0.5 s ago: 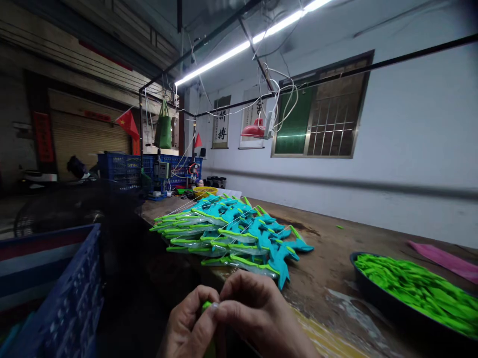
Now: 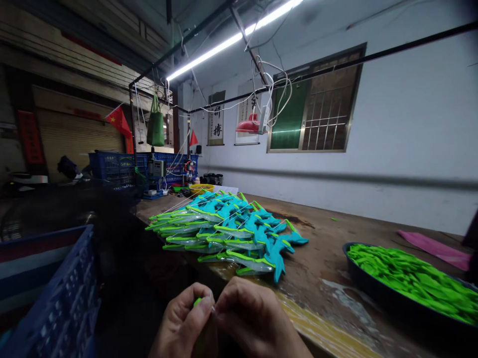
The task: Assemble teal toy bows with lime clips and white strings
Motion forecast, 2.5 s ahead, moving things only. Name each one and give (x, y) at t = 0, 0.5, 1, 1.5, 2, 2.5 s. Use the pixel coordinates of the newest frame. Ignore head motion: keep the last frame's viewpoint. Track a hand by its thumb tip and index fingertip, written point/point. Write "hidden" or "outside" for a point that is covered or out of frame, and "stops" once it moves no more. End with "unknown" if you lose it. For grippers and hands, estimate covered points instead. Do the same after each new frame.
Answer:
teal toy bow with lime tips: (199, 306) (206, 309) (203, 315) (207, 318) (209, 327) (212, 330)
white string: (214, 310) (218, 313) (222, 316) (228, 323) (234, 330) (238, 340)
right hand: (214, 313)/(222, 324) (226, 300)/(228, 319) (229, 309)/(225, 319) (236, 314)/(229, 330) (241, 316)/(236, 330) (246, 329)/(235, 331)

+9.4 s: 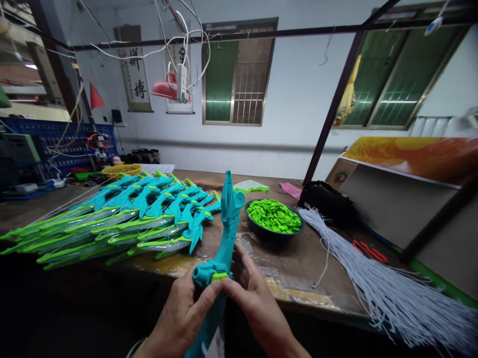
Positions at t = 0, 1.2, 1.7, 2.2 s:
teal toy bow with lime tips: (212, 282) (207, 293) hidden hidden
lime plastic clip: (220, 277) (210, 287) hidden hidden
left hand: (220, 277)/(223, 277) (210, 286)/(214, 286) unknown
right hand: (221, 275)/(225, 239) (208, 288)/(205, 265) (234, 232)/(234, 231) (265, 215)/(267, 214)

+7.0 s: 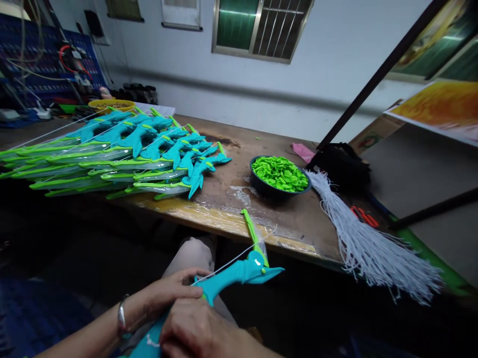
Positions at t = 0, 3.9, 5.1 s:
white string: (224, 266) (219, 259) (212, 264)
right hand: (162, 354)/(160, 354) (224, 258)/(220, 265) (213, 254)/(215, 269)

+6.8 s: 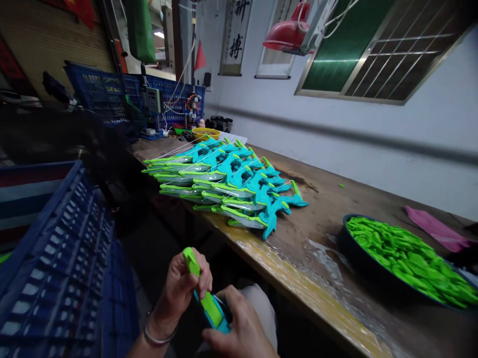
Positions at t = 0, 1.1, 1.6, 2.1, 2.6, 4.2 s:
teal toy bow with lime tips: (217, 314) (224, 322) (192, 310) (192, 298) hidden outside
white string: hidden (228, 275) (199, 308) (197, 305) hidden (364, 259)
left hand: (196, 272)/(202, 270) (204, 270)/(217, 277) (181, 308)/(204, 314) (193, 292)/(203, 301) unknown
right hand: (210, 334)/(212, 307) (229, 279)/(219, 286) (214, 307)/(209, 323) (204, 307)/(202, 322) (204, 300)/(195, 310) (401, 227)/(405, 260)

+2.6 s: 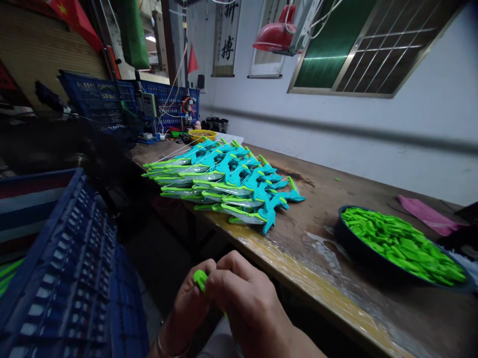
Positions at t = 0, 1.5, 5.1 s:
teal toy bow with lime tips: hidden outside (230, 257)
white string: hidden (343, 237) (248, 258)
right hand: (211, 287)/(202, 297) (371, 208)/(373, 233) (248, 261)/(242, 262)

